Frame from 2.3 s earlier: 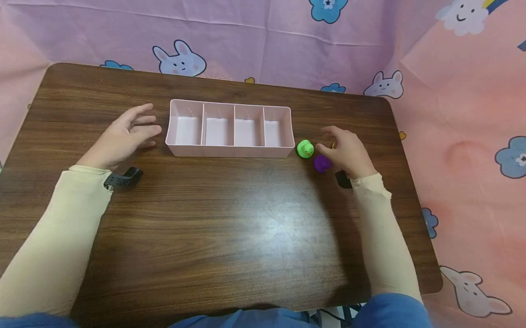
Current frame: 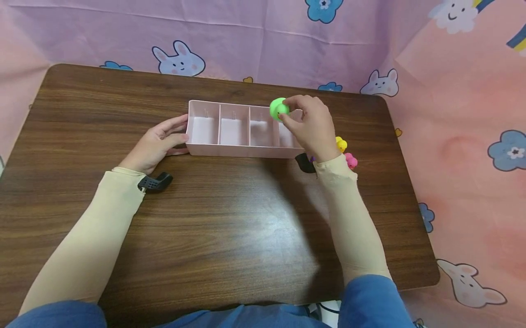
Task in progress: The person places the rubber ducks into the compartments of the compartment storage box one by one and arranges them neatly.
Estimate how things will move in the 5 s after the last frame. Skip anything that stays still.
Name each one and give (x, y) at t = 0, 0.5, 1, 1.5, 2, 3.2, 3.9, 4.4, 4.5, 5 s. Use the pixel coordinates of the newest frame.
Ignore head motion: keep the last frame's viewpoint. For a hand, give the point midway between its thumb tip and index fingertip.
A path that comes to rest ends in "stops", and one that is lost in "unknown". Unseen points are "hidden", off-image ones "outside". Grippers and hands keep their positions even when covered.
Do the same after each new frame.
green rubber duck: (279, 109) (218, 109) (204, 121) (200, 130) stops
right hand: (274, 111) (212, 110) (195, 122) (190, 128) (191, 127) (330, 134) (333, 145) stops

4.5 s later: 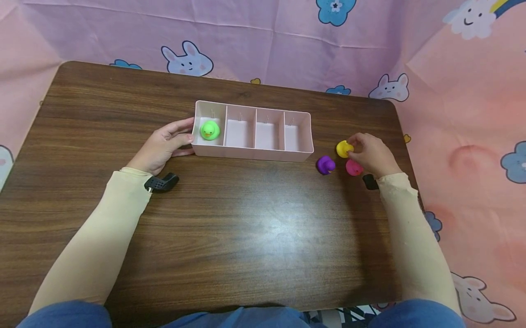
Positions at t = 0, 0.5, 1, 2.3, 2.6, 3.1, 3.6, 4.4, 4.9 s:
yellow rubber duck: (344, 149) (344, 148) (345, 146) (311, 117) (278, 116) (243, 118) (241, 128) (238, 132) (237, 132)
right hand: (339, 149) (338, 150) (341, 146) (305, 121) (274, 120) (237, 122) (232, 127) (230, 131) (229, 130)

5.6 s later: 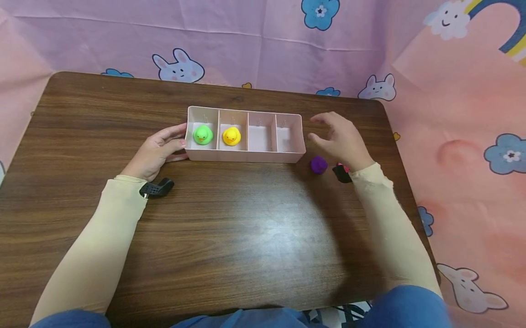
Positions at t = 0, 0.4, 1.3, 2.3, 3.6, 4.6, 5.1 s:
purple rubber duck: (318, 165) (318, 165) (318, 165) (323, 142) (280, 129) (262, 127) (259, 133)
right hand: (301, 129) (313, 162) (313, 167) (318, 146) (275, 133) (255, 130) (252, 134)

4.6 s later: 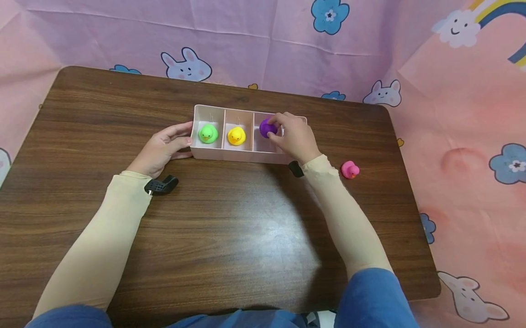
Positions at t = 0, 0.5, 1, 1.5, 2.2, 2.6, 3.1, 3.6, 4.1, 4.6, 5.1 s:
pink rubber duck: (350, 169) (350, 169) (350, 169) (350, 169) (350, 169) (350, 169) (349, 169) (350, 169) (350, 169) (349, 157) (343, 148)
right hand: (261, 130) (257, 134) (256, 135) (255, 135) (303, 125) (341, 150) (344, 167) (343, 170) (343, 170) (343, 160) (338, 152)

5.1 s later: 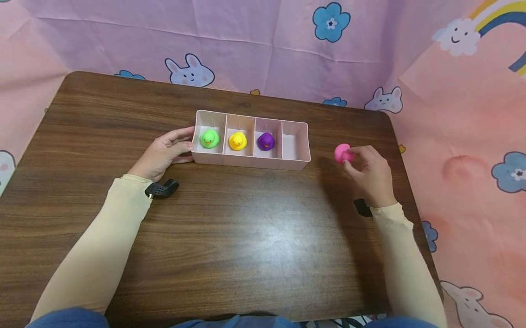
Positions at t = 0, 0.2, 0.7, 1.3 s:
pink rubber duck: (344, 154) (337, 148) (313, 136) (297, 137)
right hand: (338, 157) (332, 152) (308, 140) (290, 140)

